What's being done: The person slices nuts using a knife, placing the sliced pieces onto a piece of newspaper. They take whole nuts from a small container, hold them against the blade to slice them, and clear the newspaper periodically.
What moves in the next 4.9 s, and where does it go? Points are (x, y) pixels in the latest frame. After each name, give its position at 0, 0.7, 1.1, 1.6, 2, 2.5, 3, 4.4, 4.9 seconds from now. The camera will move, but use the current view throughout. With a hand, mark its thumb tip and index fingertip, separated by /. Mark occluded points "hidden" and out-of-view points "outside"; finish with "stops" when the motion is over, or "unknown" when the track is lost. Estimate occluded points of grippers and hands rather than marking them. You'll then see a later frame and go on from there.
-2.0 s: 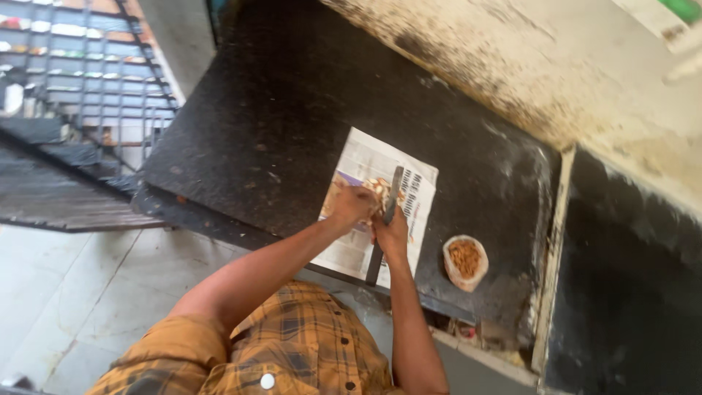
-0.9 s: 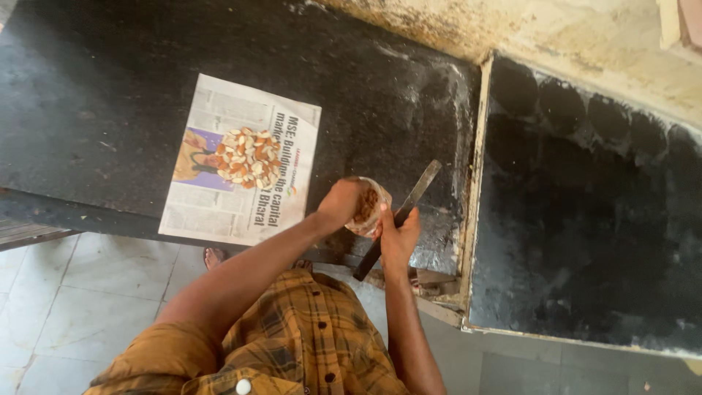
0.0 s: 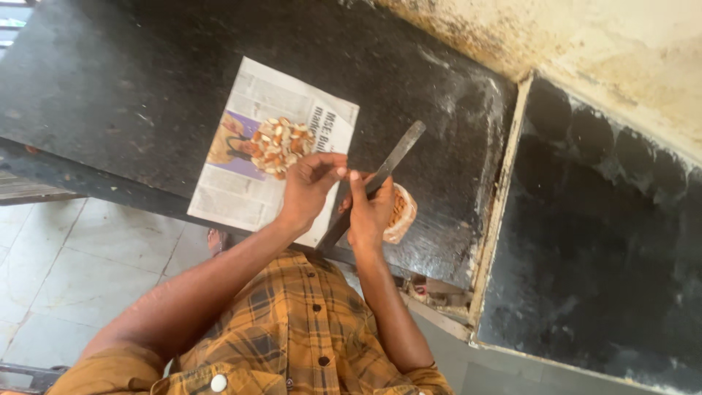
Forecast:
long knife with black handle: (372, 185) (317, 177) (311, 170) (311, 167) (314, 165) (316, 172) (315, 180) (400, 231) (449, 283)
almond: (343, 168) (310, 150) (306, 147) (306, 145) (309, 145) (309, 152) (310, 159) hidden hidden
left hand: (344, 170)/(346, 161) (300, 147)/(309, 148) (297, 141)/(308, 145) (298, 142)/(309, 143) (301, 143)/(309, 144) (304, 153)/(310, 157) (308, 157)/(311, 161) (346, 159)/(350, 157) (393, 201)/(403, 199)
right hand: (355, 173)/(364, 181) (313, 166)/(312, 174) (304, 156)/(306, 169) (304, 156)/(306, 171) (308, 157)/(309, 173) (309, 163)/(309, 178) (309, 168)/(306, 179) (405, 215)/(399, 219) (461, 265)/(453, 271)

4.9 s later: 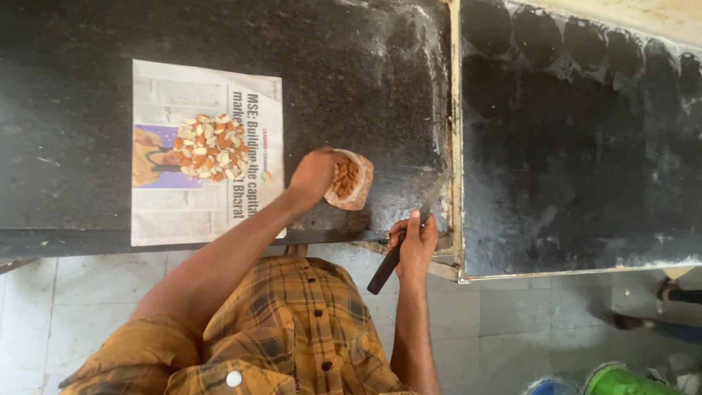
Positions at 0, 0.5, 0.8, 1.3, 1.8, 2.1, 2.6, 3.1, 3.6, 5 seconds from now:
long knife with black handle: (408, 234) (342, 196) (274, 187) (204, 183) (181, 176) (183, 178) (186, 178) (197, 181) (207, 184) (282, 166)
almond: hidden (311, 188) (249, 187) (192, 157) (166, 149) (168, 152) (169, 154) (177, 158) (185, 158) hidden
left hand: (332, 167)/(343, 162) (303, 189)/(314, 187) (242, 190)/(250, 181) (178, 162)/(188, 157) (154, 149)/(173, 151) (157, 150)/(176, 152) (159, 155)/(177, 153) (170, 158)/(185, 160) (176, 159)/(188, 161) (179, 132)/(191, 126)
right hand: (415, 212)/(410, 220) (320, 190)/(329, 188) (250, 182)/(260, 182) (194, 167)/(196, 179) (165, 161)/(176, 179) (169, 165)/(179, 181) (171, 167)/(184, 185) (183, 168)/(188, 181) (191, 167)/(196, 180) (271, 144)/(270, 154)

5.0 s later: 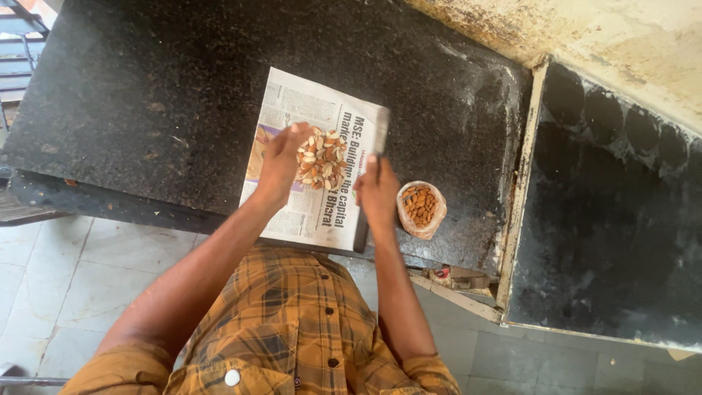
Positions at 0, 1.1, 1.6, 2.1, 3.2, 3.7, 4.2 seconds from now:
long knife with black handle: (372, 179) (466, 274) (451, 246) (394, 215) (321, 185) (328, 185) (330, 191)
almond: hidden hidden hidden (380, 210) (310, 160) (317, 161) (321, 167)
left hand: (298, 129)/(304, 125) (409, 201)/(421, 194) (416, 202)/(421, 195) (378, 213)/(378, 212) (302, 161)/(310, 161) (310, 161)/(318, 162) (318, 167)/(321, 171)
right hand: (369, 157)/(362, 165) (472, 253)/(466, 260) (448, 228)/(445, 235) (377, 204)/(385, 207) (314, 173)/(313, 181) (322, 173)/(320, 181) (325, 177)/(320, 185)

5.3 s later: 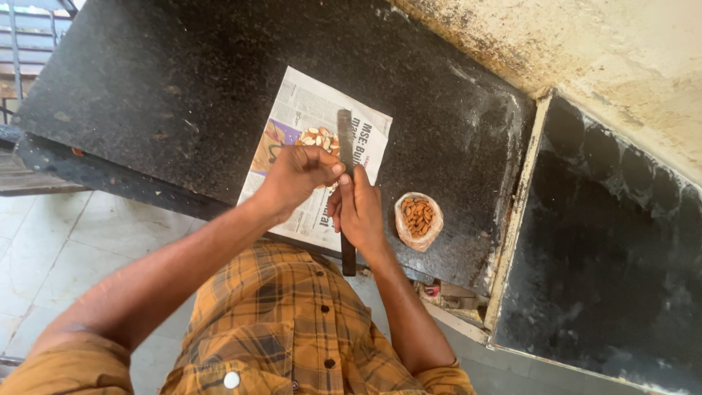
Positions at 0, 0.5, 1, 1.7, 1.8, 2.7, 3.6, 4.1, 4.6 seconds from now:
long knife with black handle: (347, 191) (348, 183) (345, 194) (338, 194) (337, 196) (406, 223) (468, 304) (464, 282) (413, 235)
left hand: (341, 167)/(345, 171) (347, 159)/(350, 168) (341, 168)/(342, 168) (329, 171)/(328, 174) (328, 171)/(328, 172) (314, 153)/(317, 149) (412, 207)/(425, 203) (412, 205)/(416, 205) (377, 196)/(382, 196)
right hand: (342, 175)/(336, 181) (351, 166)/(340, 177) (344, 170)/(331, 177) (358, 161)/(324, 174) (358, 161)/(322, 175) (441, 204)/(410, 213) (508, 295)/(479, 294) (497, 267)/(470, 273) (418, 218)/(404, 223)

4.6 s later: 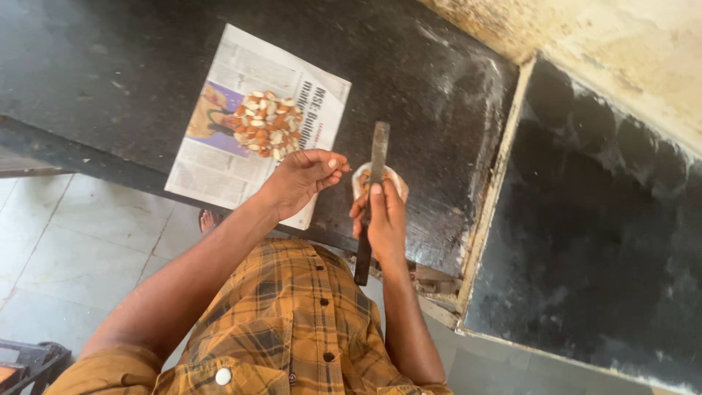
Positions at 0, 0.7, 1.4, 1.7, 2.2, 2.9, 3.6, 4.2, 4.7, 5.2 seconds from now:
long knife with black handle: (372, 203) (293, 153) (294, 155) (294, 155) (300, 158) (301, 152) (305, 153) (291, 143) (289, 153) (304, 160)
almond: (344, 167) (287, 127) (286, 128) (289, 130) (294, 132) (304, 126) (308, 125) (294, 116) (288, 121) hidden
left hand: (333, 163)/(339, 163) (279, 126)/(292, 134) (280, 129)/(292, 130) (280, 131)/(291, 133) (285, 133)/(296, 135) (296, 129)/(303, 134) (302, 123)/(306, 130) (289, 115)/(295, 115) (284, 125)/(289, 132) (288, 119)/(293, 127)
right hand: (376, 184)/(363, 190) (287, 141)/(288, 158) (286, 141)/(288, 160) (288, 141)/(291, 160) (295, 142)/(293, 159) (300, 132)/(295, 149) (307, 130)/(293, 144) (298, 114)/(282, 122) (299, 122)/(280, 135) (326, 130)/(295, 149)

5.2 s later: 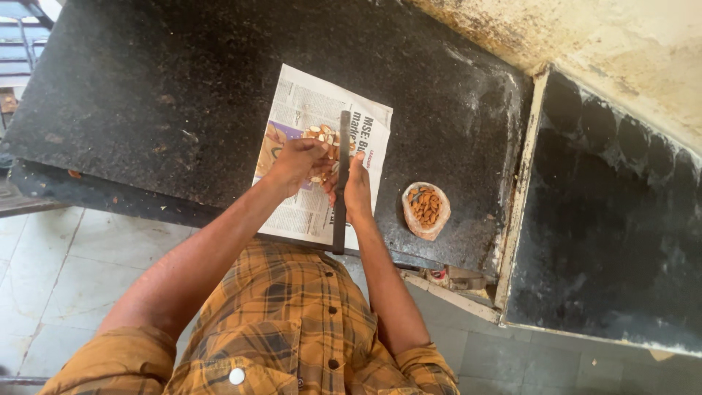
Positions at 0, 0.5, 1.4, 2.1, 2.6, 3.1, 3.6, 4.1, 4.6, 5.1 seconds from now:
long knife with black handle: (342, 182) (384, 210) (431, 253) (445, 251) (400, 212) (355, 190) (354, 177) (353, 174) (349, 175) (347, 179)
almond: hidden hidden hidden hidden (380, 192) (346, 180) (344, 172) stops
left hand: (325, 144)/(329, 151) (334, 144)/(342, 148) (417, 201)/(412, 197) (403, 193)/(415, 188) (374, 190)/(379, 189) (339, 178)/(350, 182) (336, 169)/(347, 172) (334, 168)/(345, 168) (331, 169)/(341, 169) (334, 169)/(338, 170)
right hand: (364, 154)/(331, 172) (411, 188)/(382, 201) (458, 238)/(432, 245) (468, 232)/(445, 243) (402, 209)/(390, 211) (351, 192)/(351, 205) (351, 184)/(345, 188) (349, 183)/(344, 187) (345, 182)/(339, 187) (339, 182)/(337, 194)

